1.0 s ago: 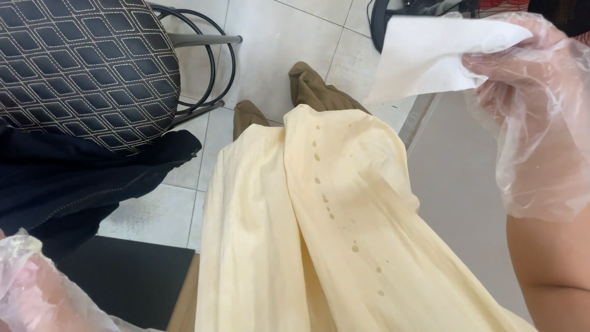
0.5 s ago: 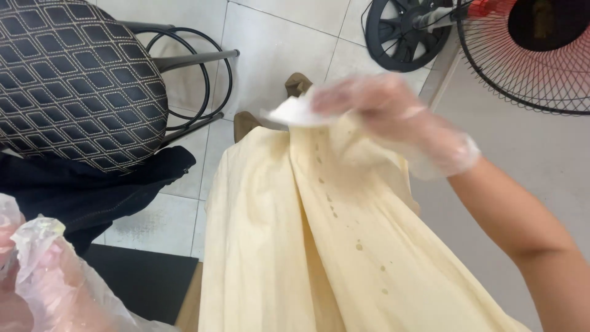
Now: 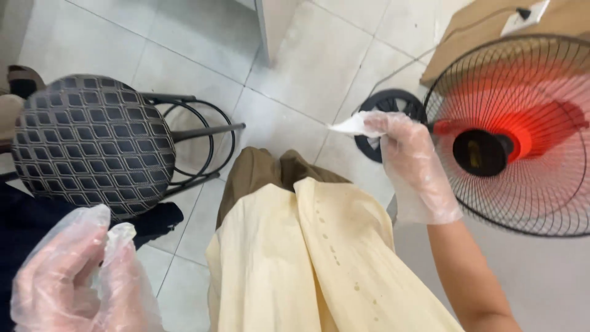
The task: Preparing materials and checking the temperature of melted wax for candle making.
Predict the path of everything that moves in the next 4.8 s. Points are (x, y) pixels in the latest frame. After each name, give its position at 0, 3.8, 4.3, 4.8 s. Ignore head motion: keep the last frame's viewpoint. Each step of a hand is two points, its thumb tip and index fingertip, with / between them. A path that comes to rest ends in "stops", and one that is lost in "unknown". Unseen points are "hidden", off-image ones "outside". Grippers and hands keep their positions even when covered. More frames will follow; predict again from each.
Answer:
left hand: (113, 237)/(93, 238) outside outside outside

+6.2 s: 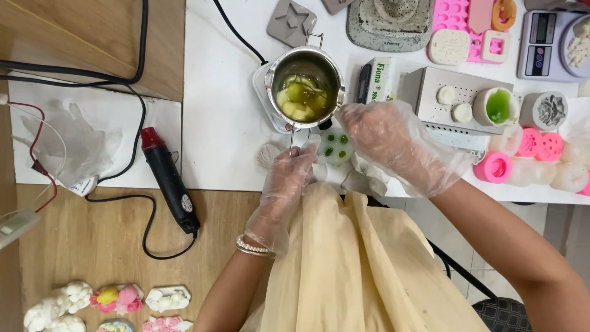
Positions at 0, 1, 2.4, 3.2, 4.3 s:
gold stirring spoon: (322, 95) (324, 122) (340, 90) (333, 107) (342, 108)
right hand: (350, 112)/(362, 116) (352, 142)/(356, 135) (375, 72)/(364, 73) (359, 104)/(359, 104) (367, 107)/(366, 110)

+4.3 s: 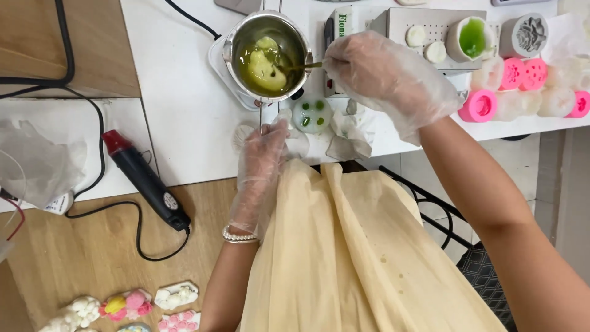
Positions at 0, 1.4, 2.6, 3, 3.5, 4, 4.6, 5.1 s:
gold stirring spoon: (302, 66) (282, 74) (290, 80) (289, 81) (284, 61) (286, 67) (279, 69) (280, 72)
black heat gun with red nozzle: (147, 181) (147, 181) (147, 181) (147, 181) (147, 181) (137, 179) (161, 194) (176, 142)
left hand: (286, 123)/(290, 137) (283, 119)/(287, 133) (282, 121)/(285, 136) (283, 121)/(286, 133) (277, 118)/(279, 132) (151, 184)/(99, 200) (126, 237)/(164, 197) (189, 209)/(162, 164)
right hand: (328, 60)/(329, 64) (317, 74)/(312, 80) (315, 85)/(313, 88) (321, 82)/(313, 88) (308, 81)/(317, 89) (319, 84)/(313, 91) (312, 82)/(308, 89) (312, 85)/(309, 93)

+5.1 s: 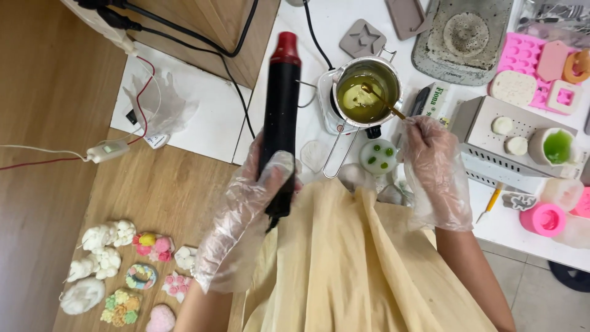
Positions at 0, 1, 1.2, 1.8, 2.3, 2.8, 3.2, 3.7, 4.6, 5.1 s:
gold stirring spoon: (386, 104) (410, 108) (413, 106) (409, 111) (394, 107) (401, 108) (395, 107) (403, 109) (411, 106) (409, 109)
black heat gun with red nozzle: (281, 124) (323, 157) (337, 136) (331, 120) (328, 117) (328, 117) (329, 116) (332, 113) stops
left hand: (287, 166)/(274, 132) (322, 184)/(331, 153) (337, 149)/(352, 127) (327, 114)/(346, 100) (323, 106)/(343, 96) (324, 103)/(344, 94) (326, 101)/(344, 95) (331, 97)/(348, 92) stops
right hand: (409, 122)/(401, 129) (427, 125)/(421, 127) (430, 124)/(426, 125) (420, 127)/(422, 133) (401, 132)/(405, 132) (409, 129)/(411, 130) (404, 137)/(405, 136) (410, 131)/(411, 130) (420, 130)/(422, 130) (416, 130)/(417, 130)

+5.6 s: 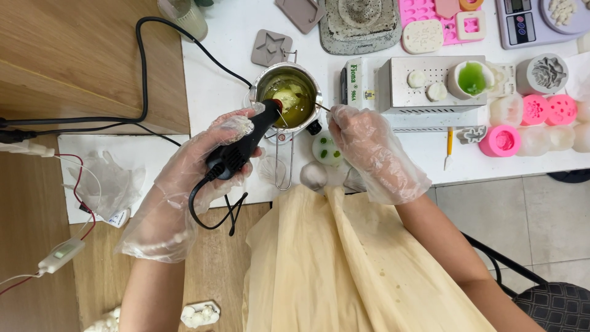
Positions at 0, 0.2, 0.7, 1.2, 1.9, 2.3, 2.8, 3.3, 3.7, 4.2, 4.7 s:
black heat gun with red nozzle: (242, 139) (247, 139) (250, 137) stops

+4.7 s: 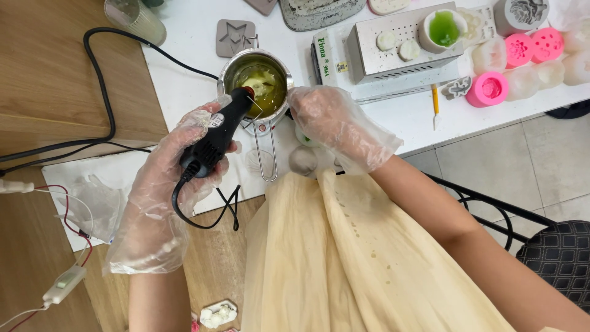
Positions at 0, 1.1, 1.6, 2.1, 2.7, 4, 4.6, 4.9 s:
gold stirring spoon: (279, 90) (274, 91) (278, 87) (280, 85) (272, 83) (274, 86) (271, 82) (273, 79)
right hand: (296, 107)/(301, 106) (284, 95)/(293, 98) (288, 95)/(295, 100) (290, 95)/(295, 100) (286, 85)/(293, 94) (286, 86)/(296, 96) (285, 80)/(296, 92) (288, 81)/(296, 89)

